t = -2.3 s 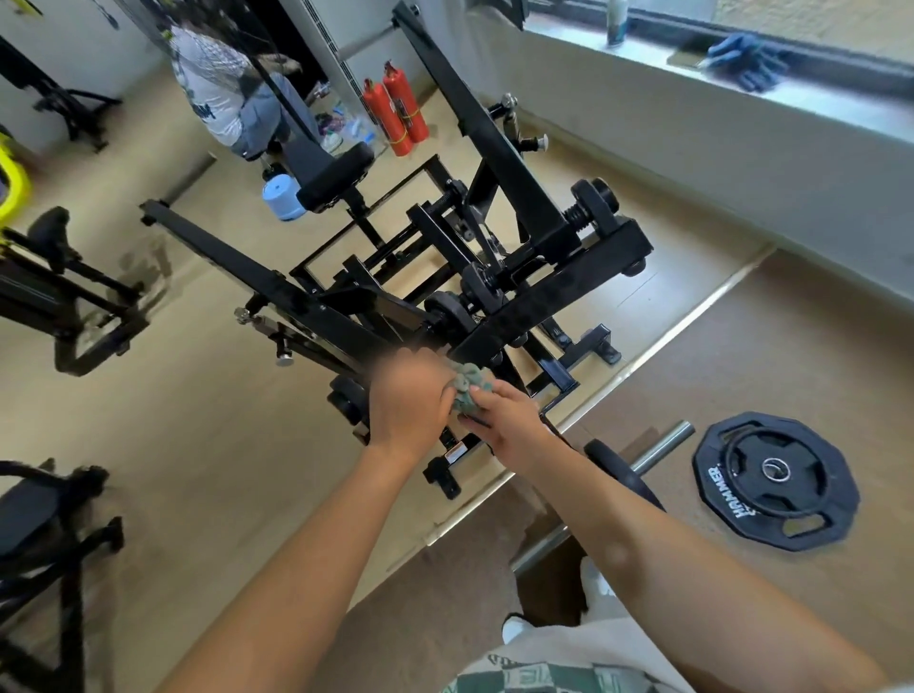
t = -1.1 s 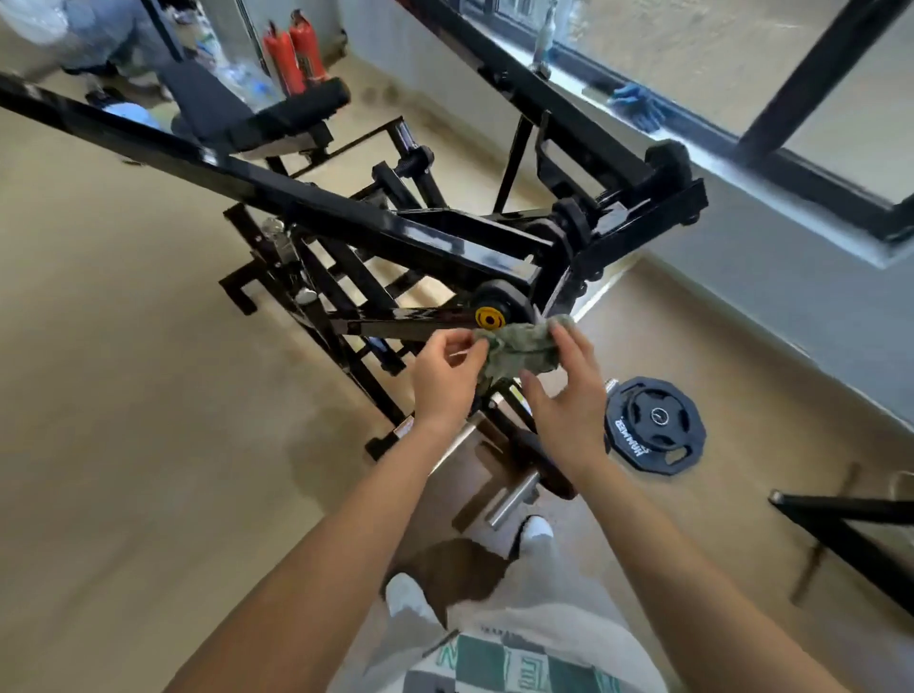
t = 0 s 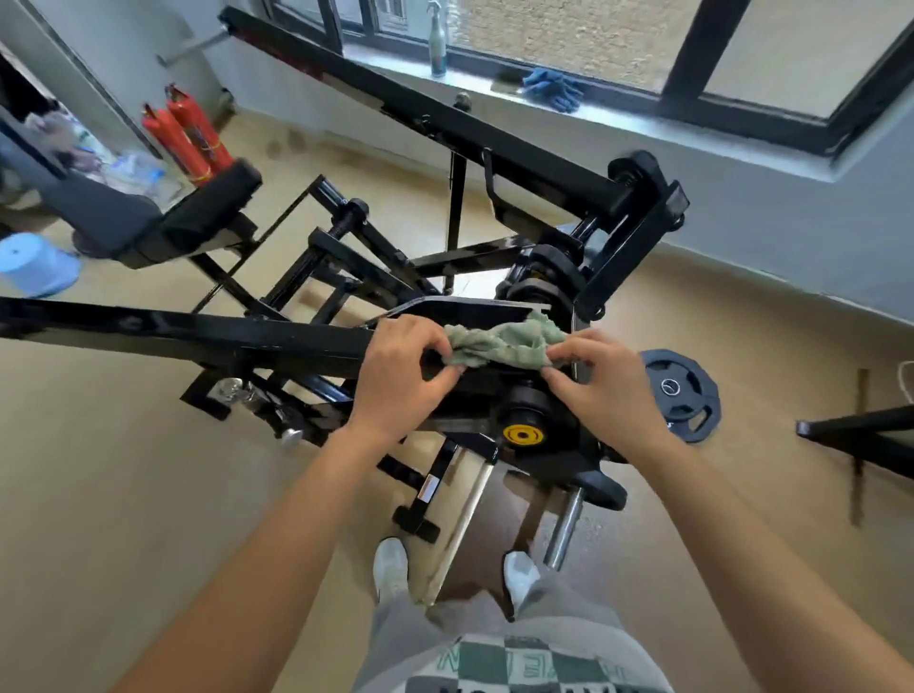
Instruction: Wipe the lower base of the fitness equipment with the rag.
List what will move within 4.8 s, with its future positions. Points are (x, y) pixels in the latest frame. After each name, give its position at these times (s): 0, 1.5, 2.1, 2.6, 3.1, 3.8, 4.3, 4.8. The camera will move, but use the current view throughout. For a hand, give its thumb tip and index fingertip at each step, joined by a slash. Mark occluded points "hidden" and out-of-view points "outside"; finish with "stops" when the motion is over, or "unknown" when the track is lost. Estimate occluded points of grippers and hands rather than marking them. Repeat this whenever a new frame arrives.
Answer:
green cleaning rag: (503, 344) (457, 347) (416, 311) (423, 315) (495, 313) (457, 310) (492, 239) (486, 283)
left hand: (457, 371)/(445, 356) (431, 360)/(438, 355) (407, 309)/(396, 303) (405, 318)/(411, 299) (484, 307)/(495, 297) (434, 296)/(447, 300) (473, 216)/(486, 209) (473, 296)/(486, 296)
right hand: (544, 370)/(542, 359) (478, 356)/(471, 352) (435, 307)/(430, 292) (448, 307)/(438, 293) (506, 328)/(519, 305) (514, 339)/(524, 330) (520, 345)/(527, 331) (524, 346)/(529, 331)

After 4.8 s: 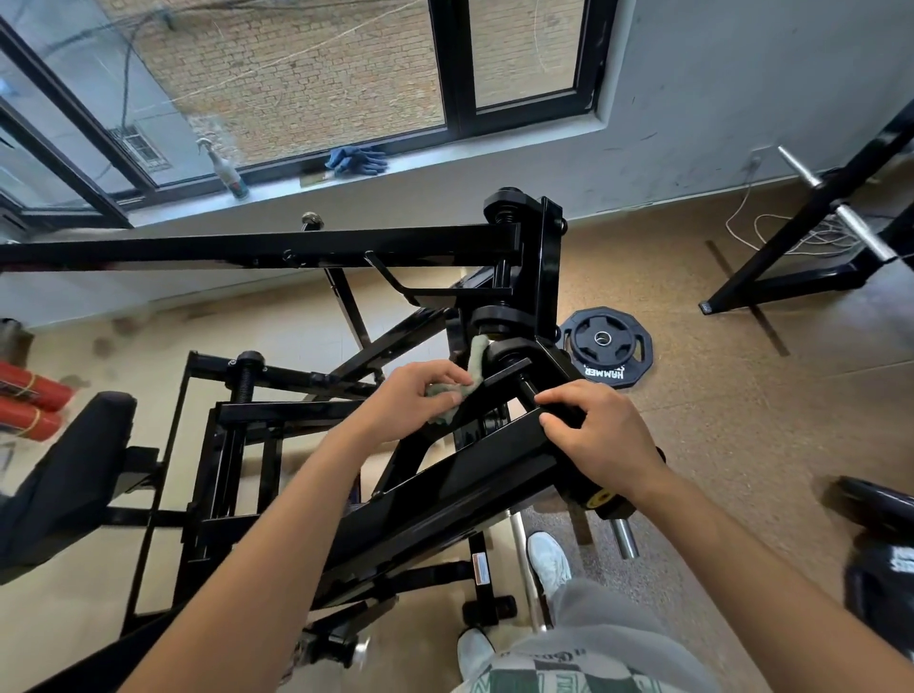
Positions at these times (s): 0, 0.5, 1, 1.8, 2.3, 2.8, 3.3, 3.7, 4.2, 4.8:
green cleaning rag: (463, 377) (399, 425) (501, 391) (504, 402) (452, 442) (467, 445) (468, 477) (501, 452) (433, 493) (314, 572)
left hand: (459, 396)/(471, 389) (418, 416)/(431, 414) (512, 424)/(528, 403) (521, 470)/(537, 406) (454, 520)/(464, 445) (453, 505)/(477, 468) (412, 536)/(424, 507) (491, 502)/(469, 465) (423, 533)/(418, 547) (307, 613)/(295, 610)
right hand: (544, 413)/(535, 396) (545, 413)/(537, 400) (546, 413)/(537, 395) (549, 413)/(540, 394) (554, 410)/(543, 395) (513, 468)/(500, 432) (482, 510)/(483, 493) (517, 456)/(527, 436) (473, 511)/(449, 479) (345, 586)/(323, 552)

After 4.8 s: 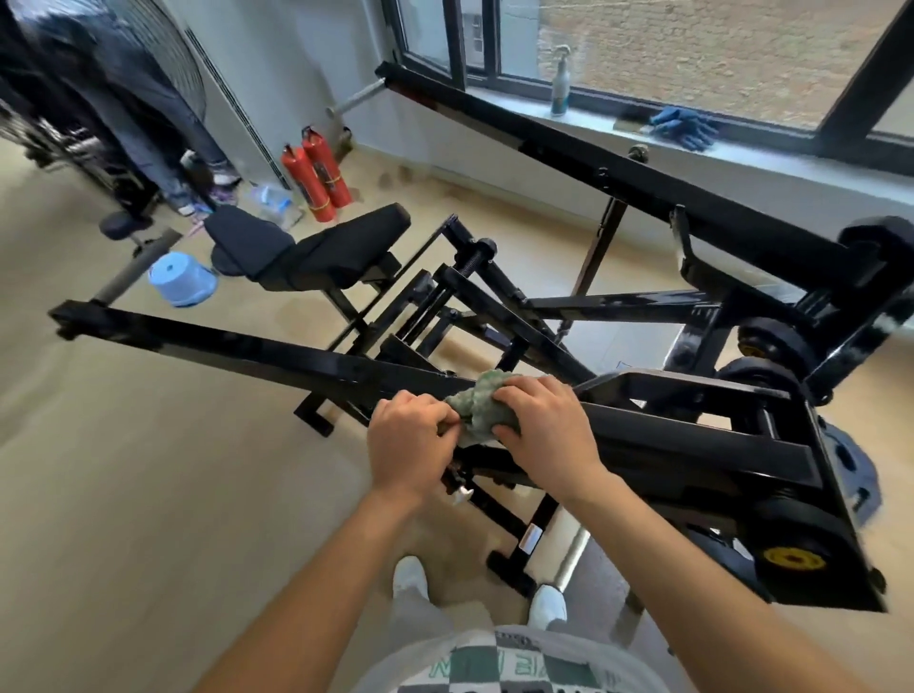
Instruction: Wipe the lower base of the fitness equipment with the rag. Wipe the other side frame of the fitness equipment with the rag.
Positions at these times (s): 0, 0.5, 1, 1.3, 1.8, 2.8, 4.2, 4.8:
green cleaning rag: (483, 406) (409, 388) (345, 376) (338, 378) (339, 373) (200, 343) (84, 314) (71, 318)
left hand: (460, 427)/(455, 418) (388, 405)/(381, 403) (329, 399)/(317, 398) (318, 400)/(306, 389) (333, 388)/(325, 367) (201, 356)/(188, 340) (80, 317)/(71, 313) (63, 328)/(58, 314)
right hand: (497, 432)/(499, 398) (413, 402)/(415, 366) (346, 392)/(350, 364) (352, 389)/(361, 362) (347, 373)/(342, 355) (201, 347)/(202, 325) (99, 312)/(95, 301) (82, 326)/(76, 314)

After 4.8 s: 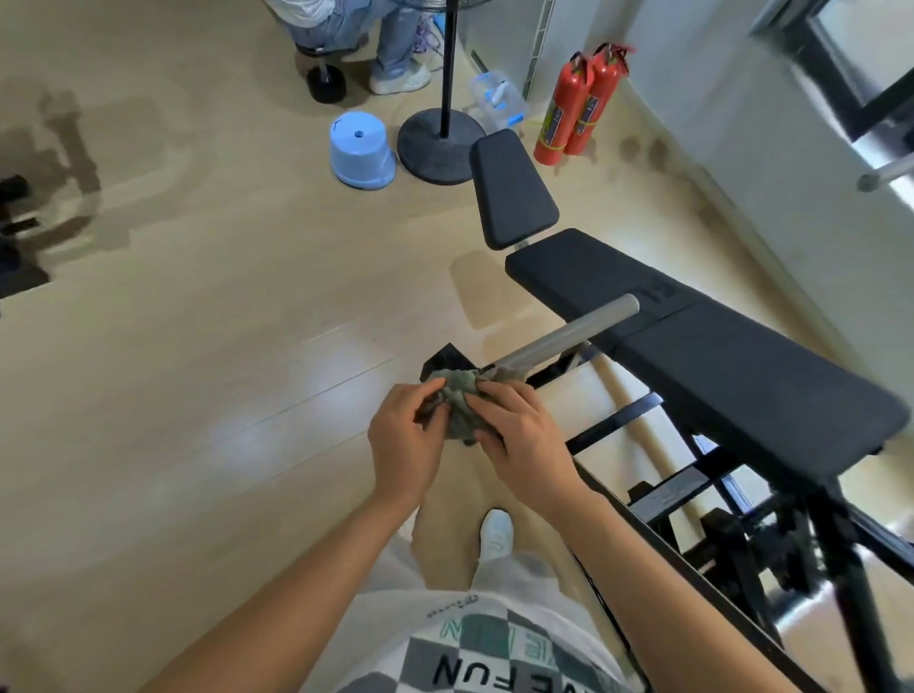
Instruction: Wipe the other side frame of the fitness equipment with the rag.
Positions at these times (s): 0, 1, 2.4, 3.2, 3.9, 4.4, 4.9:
green cleaning rag: (460, 402) (446, 357) (626, 533) (617, 527) (509, 428) (551, 471) (630, 549)
left hand: (440, 407)/(439, 380) (439, 358)/(455, 358) (597, 513)/(614, 487) (595, 494)/(622, 498) (502, 406)/(531, 415) (529, 454)/(569, 454) (600, 533)/(650, 529)
right hand: (481, 434)/(470, 400) (444, 367)/(441, 345) (629, 566)/(634, 561) (607, 550)/(649, 571) (478, 427)/(488, 446) (533, 474)/(545, 495) (617, 556)/(657, 604)

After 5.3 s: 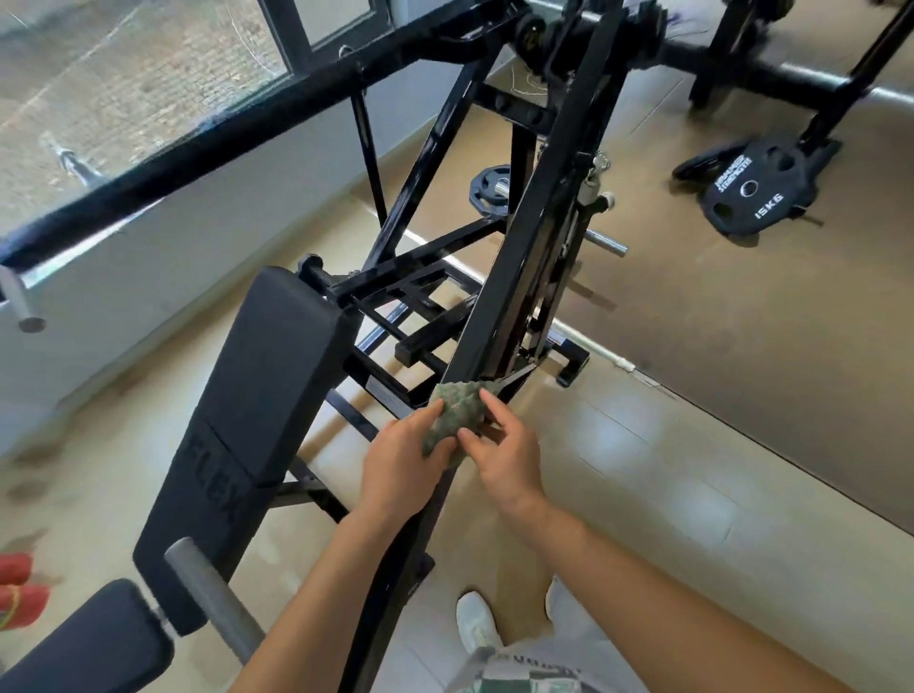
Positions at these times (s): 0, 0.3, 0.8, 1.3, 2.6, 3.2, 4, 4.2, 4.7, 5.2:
green cleaning rag: (457, 410) (489, 341) (533, 243) (561, 160) (612, 49) (612, 59) (631, 109) (607, 108) (608, 103) (616, 89)
left hand: (450, 434)/(440, 392) (482, 361)/(468, 328) (533, 249)/(518, 230) (556, 184)/(553, 163) (611, 48)/(602, 31) (610, 64)/(606, 41) (595, 101)/(584, 80) (589, 132)/(569, 108) (600, 136)/(570, 112) (600, 132)/(570, 113)
right hand: (458, 433)/(481, 389) (495, 364)/(509, 328) (539, 258)/(547, 237) (567, 183)/(568, 154) (616, 62)/(622, 46) (624, 72)/(617, 56) (639, 98)/(629, 98) (614, 84)/(595, 104) (635, 70)/(600, 95) (635, 65)/(610, 81)

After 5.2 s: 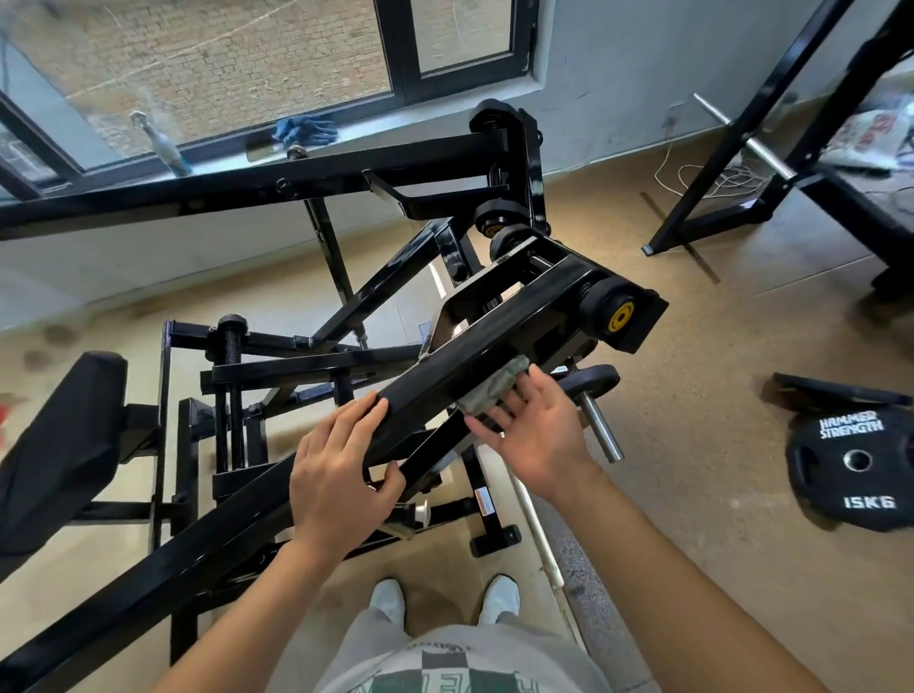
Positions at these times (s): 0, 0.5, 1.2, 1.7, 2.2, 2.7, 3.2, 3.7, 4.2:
green cleaning rag: (493, 386) (545, 343) (416, 446) (421, 437) (353, 463) (351, 463) (307, 476) (272, 540) (271, 549)
left hand: (394, 458)/(381, 403) (387, 460)/(379, 404) (392, 466)/(381, 409) (267, 537)/(262, 484) (265, 545)/(263, 487) (242, 562)/(244, 500) (194, 591)/(216, 513) (177, 602)/(213, 522) (179, 608)/(213, 521)
right hand: (531, 370)/(501, 365) (568, 331)/(547, 325) (445, 436)/(414, 428) (443, 426)/(421, 424) (340, 485)/(344, 456) (341, 500)/(345, 455) (288, 549)/(304, 494) (256, 550)/(276, 517) (286, 534)/(277, 515)

